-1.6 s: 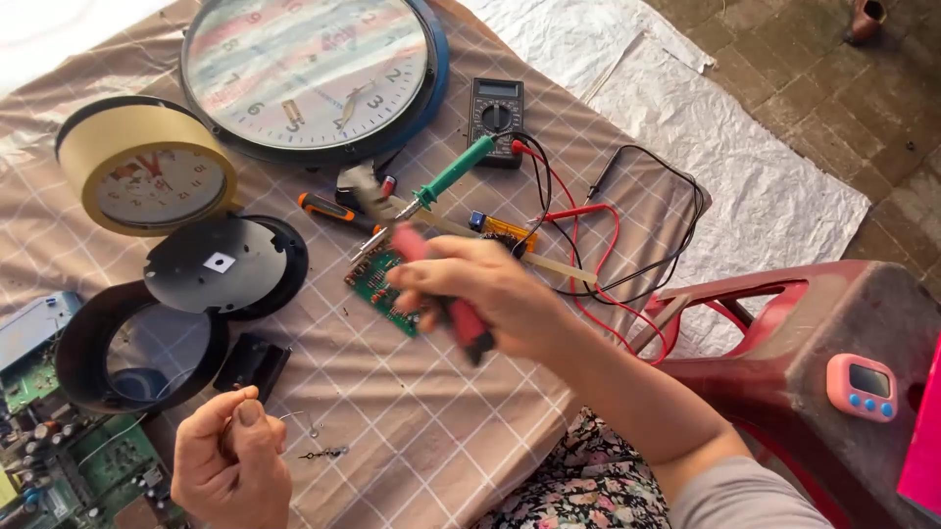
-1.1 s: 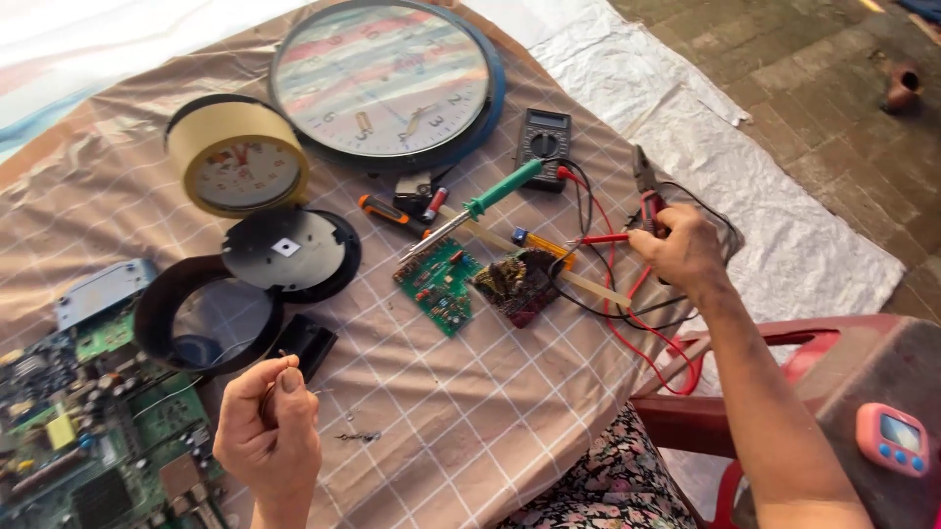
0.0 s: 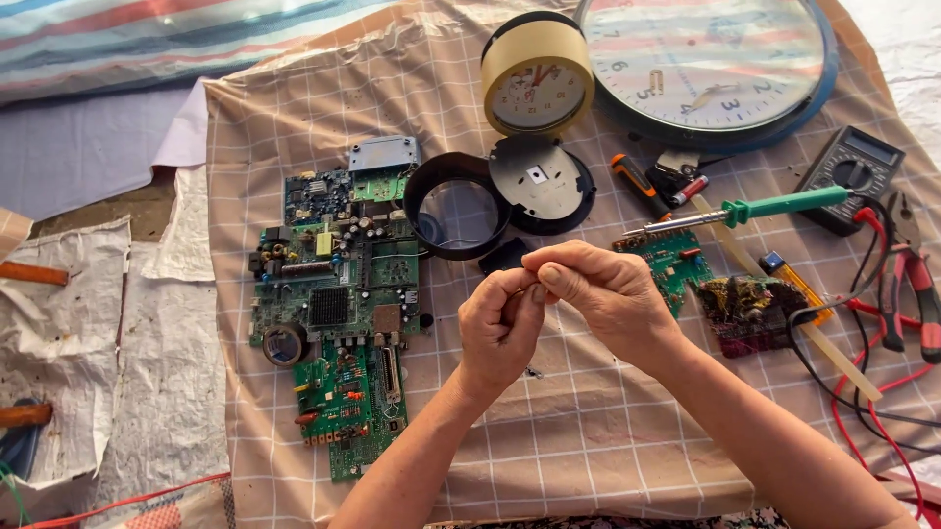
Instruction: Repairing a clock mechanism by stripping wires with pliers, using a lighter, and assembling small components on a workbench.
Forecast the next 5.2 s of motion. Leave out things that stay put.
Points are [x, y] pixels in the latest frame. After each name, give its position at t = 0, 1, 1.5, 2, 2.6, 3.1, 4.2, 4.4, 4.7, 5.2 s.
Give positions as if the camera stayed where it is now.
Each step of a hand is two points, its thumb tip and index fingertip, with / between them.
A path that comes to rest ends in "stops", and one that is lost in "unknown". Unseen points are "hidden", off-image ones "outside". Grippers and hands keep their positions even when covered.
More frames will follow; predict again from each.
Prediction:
short thin wire: [529, 287] [542, 269] [588, 267] [592, 288] [593, 293] [668, 292] [623, 283] [609, 277] hidden hidden
black square clock mechanism: [506, 257] [506, 257] [506, 257] [518, 261] [536, 265] [571, 278] [576, 283] [573, 280] [558, 275] [544, 259]
left hand: [539, 286]/[543, 280] [541, 272]/[543, 265] [492, 242]/[481, 218] [529, 270]/[509, 254] [543, 297]/[518, 241] [577, 305]/[555, 252] [570, 317]/[566, 248] [572, 307]/[566, 253] [560, 308]/[552, 251] [587, 308]/[581, 268]
right hand: [542, 269]/[527, 263] [545, 260]/[536, 255] [623, 199]/[611, 203] [574, 225]/[577, 220] [572, 241]/[573, 237] [661, 240]/[659, 232] [598, 319]/[575, 248] [583, 311]/[575, 249] [588, 284]/[592, 227] [588, 313]/[568, 252]

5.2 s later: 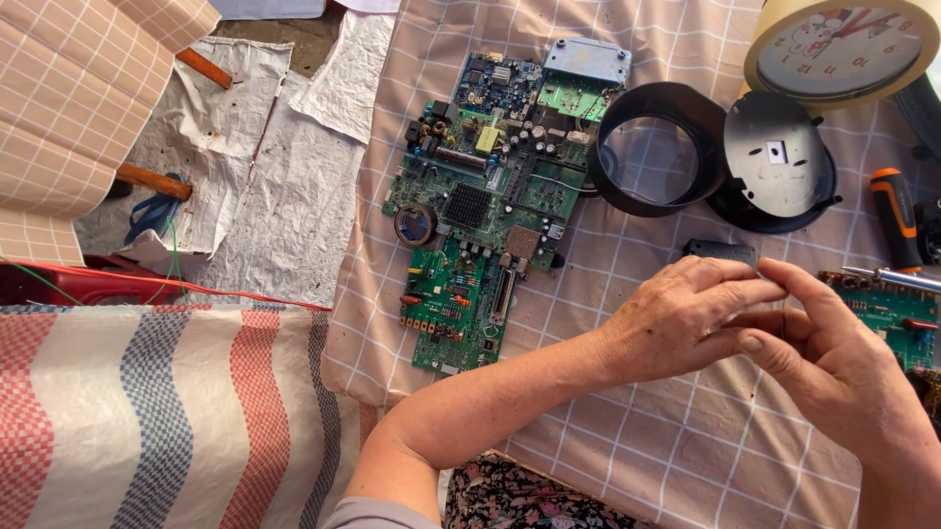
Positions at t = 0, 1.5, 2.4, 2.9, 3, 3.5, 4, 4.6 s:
black square clock mechanism: [720, 257] [720, 257] [720, 269] [710, 273] [711, 276] [731, 278] stops
left hand: [759, 337]/[777, 291] [752, 304]/[766, 280] [718, 308]/[713, 234] [696, 310]/[706, 231] [697, 310]/[703, 240] [732, 323]/[717, 241] [741, 324]/[726, 242] [747, 324]/[740, 240]
right hand: [753, 341]/[759, 264] [767, 321]/[766, 295] [793, 299]/[795, 294] [782, 300]/[781, 295] [780, 302]/[780, 296] [798, 301]/[797, 302] [788, 305]/[788, 304] [782, 307]/[782, 306]

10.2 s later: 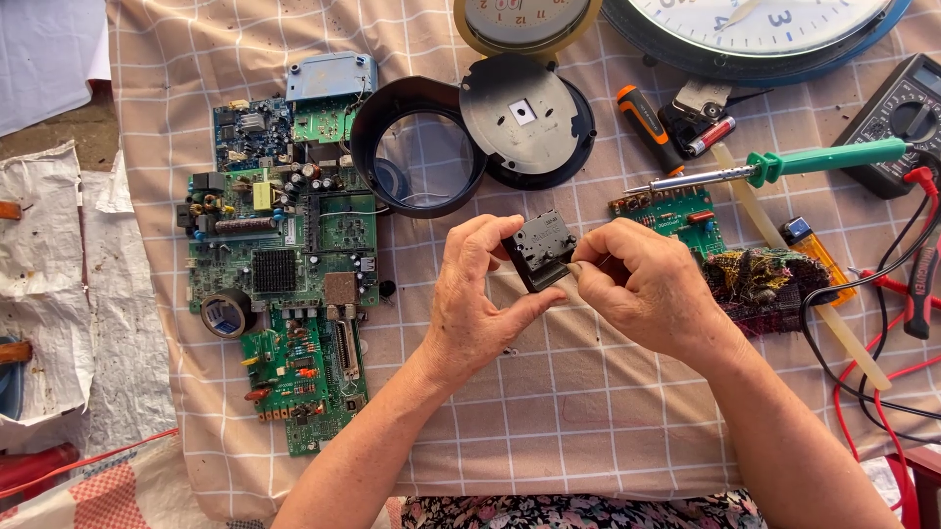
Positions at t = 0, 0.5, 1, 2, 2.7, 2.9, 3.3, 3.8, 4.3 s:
short thin wire: [569, 264] [568, 262] [627, 304] [636, 187] [547, 267] [581, 244] [564, 246] [561, 252] [558, 255]
black square clock mechanism: [541, 250] [544, 254] [510, 223] [510, 223] [510, 223] [510, 223] [510, 228] [529, 245] [530, 245]
left hand: [564, 294]/[517, 216] [570, 297]/[527, 219] [536, 259]/[493, 197] [533, 266]/[538, 257] [539, 271]/[539, 262] [518, 243]/[507, 224] [507, 261]/[486, 200] [547, 284]/[513, 213] [548, 282]/[510, 209]
right hand: [582, 264]/[581, 266] [581, 260]/[580, 260] [597, 233]/[597, 230] [645, 195]/[659, 161] [555, 276]/[550, 262] [585, 247]/[588, 239] [573, 246]/[576, 238] [575, 254]/[574, 254] [573, 258]/[572, 257]

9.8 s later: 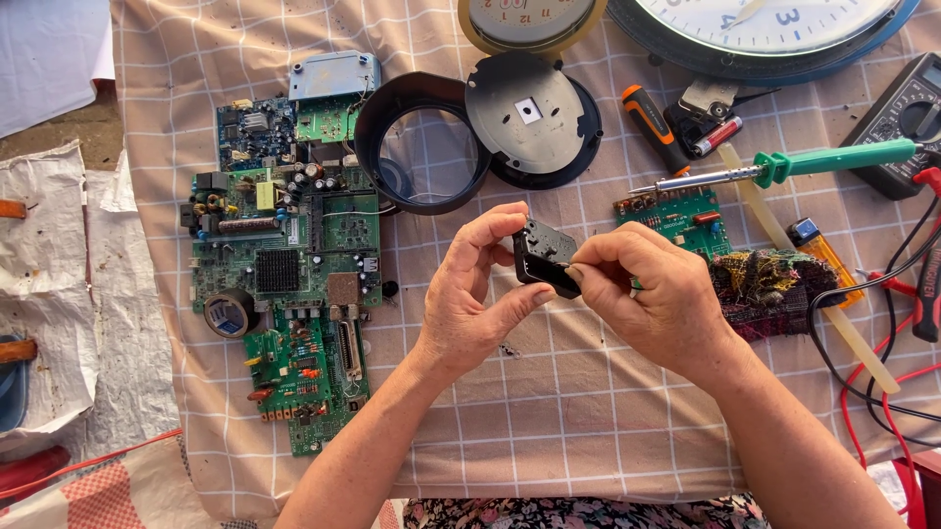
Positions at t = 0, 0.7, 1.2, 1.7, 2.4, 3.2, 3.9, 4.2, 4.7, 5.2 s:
short thin wire: [563, 264] [562, 264] [565, 265] [567, 264] [571, 262] [585, 302] [662, 311] [666, 290] [645, 295] [642, 302]
black square clock mechanism: [545, 257] [545, 257] [546, 257] [548, 257] [525, 232] [525, 232] [525, 232] [522, 239] [533, 251] [539, 250]
left hand: [556, 293]/[520, 220] [561, 294]/[522, 227] [562, 294]/[527, 233] [562, 294]/[530, 236] [556, 284]/[557, 260] [541, 274]/[541, 271] [531, 268]/[534, 268] [533, 282]/[504, 203] [547, 292]/[517, 217] [554, 290]/[522, 218]
right hand: [580, 264]/[579, 261] [580, 259]/[580, 262] [583, 268]/[582, 270] [582, 264]/[583, 269] [581, 264]/[582, 269] [566, 276]/[549, 263] [576, 268]/[576, 265] [583, 259]/[586, 252] [574, 259]/[577, 253] [576, 260]/[579, 257]

